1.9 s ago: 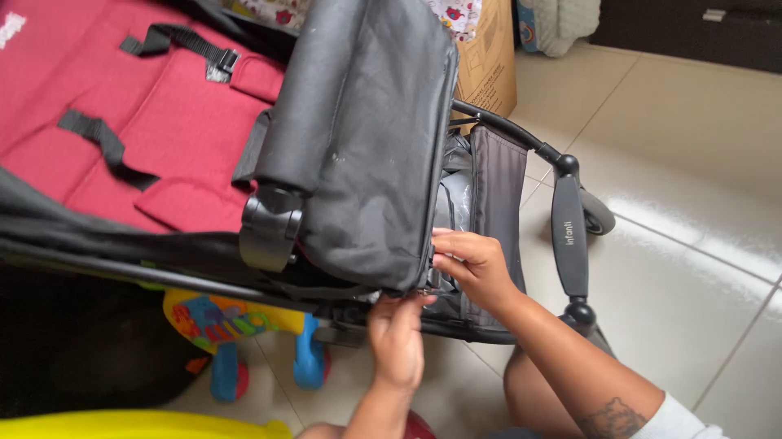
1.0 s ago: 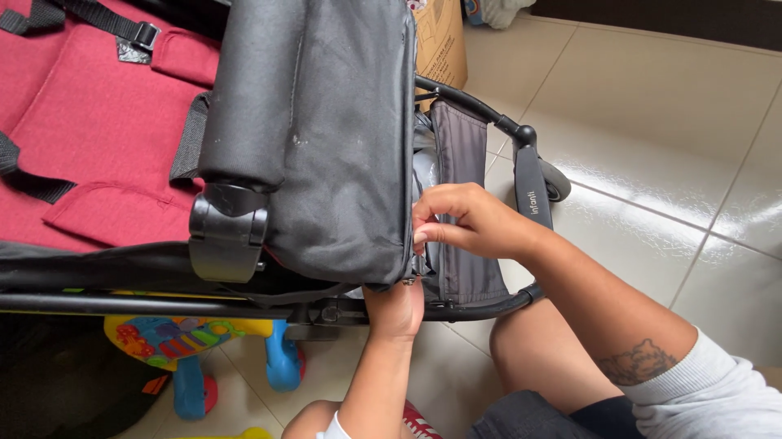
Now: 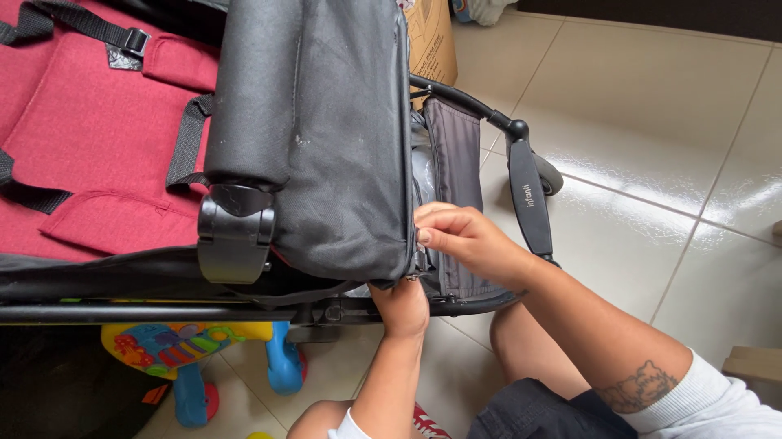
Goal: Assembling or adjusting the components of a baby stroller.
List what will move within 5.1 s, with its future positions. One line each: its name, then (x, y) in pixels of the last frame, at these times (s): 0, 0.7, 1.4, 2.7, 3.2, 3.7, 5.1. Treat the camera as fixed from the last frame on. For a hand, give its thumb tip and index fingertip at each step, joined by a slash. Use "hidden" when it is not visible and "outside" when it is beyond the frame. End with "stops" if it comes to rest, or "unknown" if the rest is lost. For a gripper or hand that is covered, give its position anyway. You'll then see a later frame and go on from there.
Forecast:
red and black baby stroller: (263, 152) (265, 157) (258, 160) (257, 151) (261, 200) (266, 226) (279, 195)
left hand: (409, 254)/(399, 239) (434, 270)/(416, 252) (446, 307)/(431, 320) (399, 234)/(391, 249) (419, 390)/(392, 376) (453, 409)/(460, 373) (498, 161)/(500, 157)
right hand: (421, 236)/(407, 243) (416, 242)/(417, 255) (440, 221)/(437, 236) (480, 284)/(492, 275) (481, 286)/(488, 293) (481, 164)/(471, 152) (482, 151)/(478, 150)

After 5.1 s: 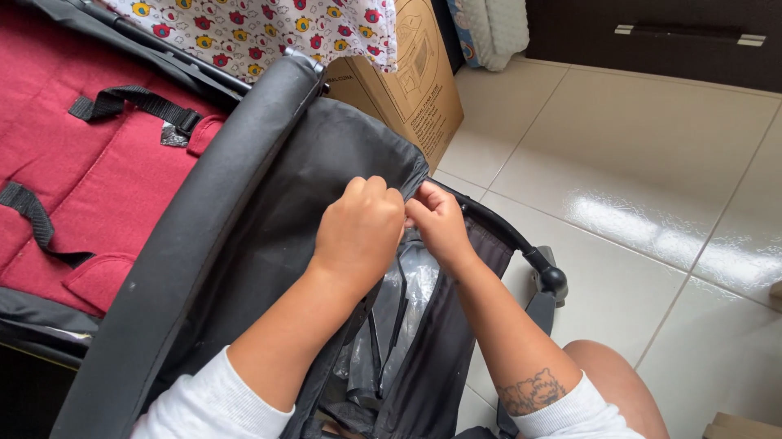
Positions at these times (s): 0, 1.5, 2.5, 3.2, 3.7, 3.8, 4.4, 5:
red and black baby stroller: (220, 232) (225, 227) (221, 234) (218, 235) (217, 234) (222, 235) (224, 226) (208, 246)
left hand: (392, 216)/(388, 214) (389, 211)/(385, 200) (385, 213)/(383, 209) (384, 213)/(383, 210) (391, 204)/(386, 206) (391, 200)/(392, 201) (401, 190)/(400, 191) (392, 220)/(379, 162)
right hand: (407, 201)/(405, 200) (396, 212)/(413, 202) (411, 201)/(382, 205) (410, 207)/(409, 212) (409, 199)/(407, 200) (416, 200)/(411, 197) (403, 196)/(419, 179) (423, 187)/(435, 165)

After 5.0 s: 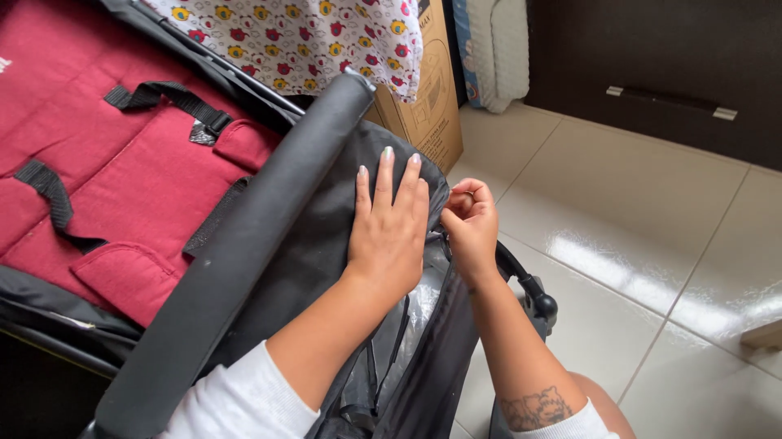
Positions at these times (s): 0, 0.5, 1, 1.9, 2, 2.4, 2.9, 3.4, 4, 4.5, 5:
red and black baby stroller: (238, 244) (242, 259) (241, 249) (230, 229) (232, 227) (236, 220) (263, 201) (272, 198) (273, 197) (270, 196) (256, 207)
left hand: (424, 234)/(421, 178) (427, 213)/(431, 196) (424, 191)/(423, 167) (427, 193)/(424, 184) (429, 193)/(422, 184) (427, 198)/(421, 185) (429, 196)/(423, 182) (431, 187)/(426, 178) (436, 177)/(441, 166) (430, 176)/(434, 170) (443, 164)/(450, 156)
right hand: (444, 209)/(458, 190) (445, 196)/(443, 184) (448, 183)/(445, 171) (426, 204)/(424, 185) (432, 194)/(428, 179) (436, 192)/(417, 174) (446, 196)/(420, 177) (440, 190)/(427, 188) (444, 182)/(426, 165) (445, 167)/(441, 161) (442, 186)/(450, 175)

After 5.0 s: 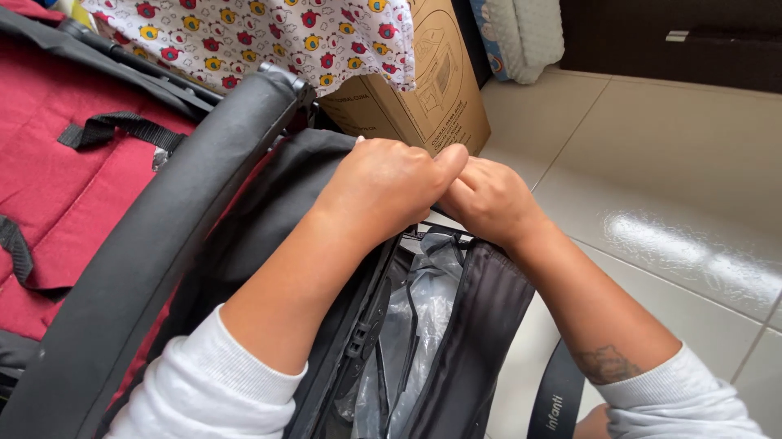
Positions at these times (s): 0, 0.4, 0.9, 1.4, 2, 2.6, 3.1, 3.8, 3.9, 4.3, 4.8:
red and black baby stroller: (189, 256) (189, 274) (218, 303) (208, 324) (189, 356) (172, 370) (131, 386) (120, 363) (123, 361) (144, 329) (182, 288)
left hand: (426, 172)/(431, 162) (445, 162)/(447, 153) outside outside outside outside outside outside outside outside outside/(192, 436)
right hand: (435, 196)/(442, 183) (427, 197)/(419, 175) (433, 202)/(426, 180) (432, 222)/(429, 229) (399, 235)/(397, 239) outside outside outside outside/(279, 438) (313, 433)/(317, 416) outside/(397, 397)

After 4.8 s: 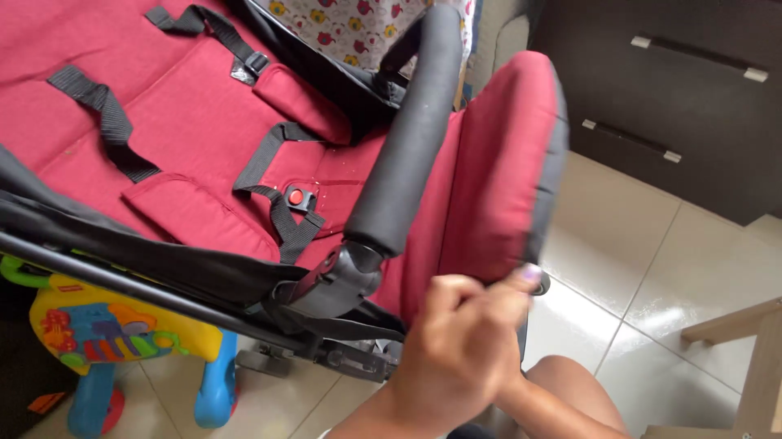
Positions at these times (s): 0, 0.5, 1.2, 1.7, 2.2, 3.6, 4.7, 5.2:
red and black baby stroller: (318, 201) (338, 228) (340, 239) (328, 240) (354, 218) (354, 219) (313, 240) (298, 247)
left hand: (513, 317)/(522, 290) (473, 404)/(458, 402) (416, 343)/(426, 388) (415, 347)/(424, 388) (244, 330)/(234, 309) (325, 320)/(327, 281) (219, 347)/(232, 325) (305, 354)/(292, 336)
right hand: (463, 363)/(481, 326) (583, 370)/(480, 299) (541, 311)/(495, 319) (535, 317)/(485, 298) (589, 330)/(544, 276) (385, 284)/(395, 248) (356, 294)/(355, 264) (362, 287)/(349, 266)

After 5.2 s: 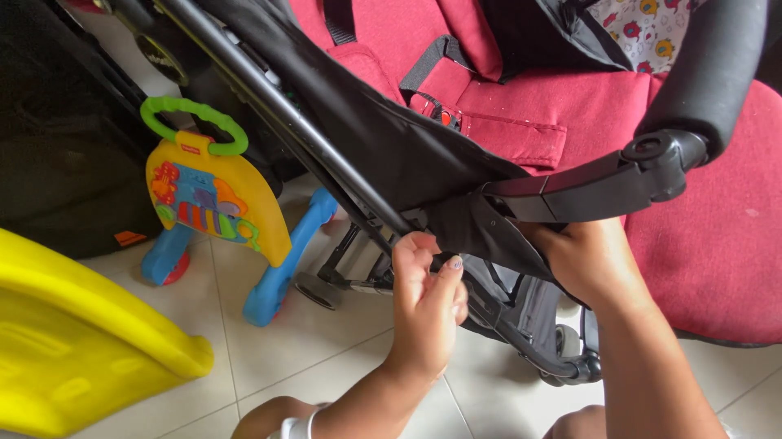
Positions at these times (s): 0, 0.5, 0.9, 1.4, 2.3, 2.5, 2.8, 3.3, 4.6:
red and black baby stroller: (483, 159) (471, 154) (455, 140) (444, 147) (430, 146) (428, 143) (430, 145) (427, 145) (473, 133)
left hand: (457, 264)/(441, 244) (466, 285)/(434, 236) (425, 213)/(420, 244) (446, 219)/(446, 238) (504, 294)/(466, 242) (477, 282)/(463, 244) (457, 246)/(444, 270) (445, 239)/(433, 258) (481, 278)/(452, 261)
right hand: (522, 227)/(518, 200) (518, 225)/(519, 209) (519, 200)/(517, 180) (531, 202)/(522, 180) (442, 179)/(449, 176) (448, 175)/(458, 170) (445, 176)/(475, 178) (446, 208)/(489, 197) (556, 291)/(537, 269)

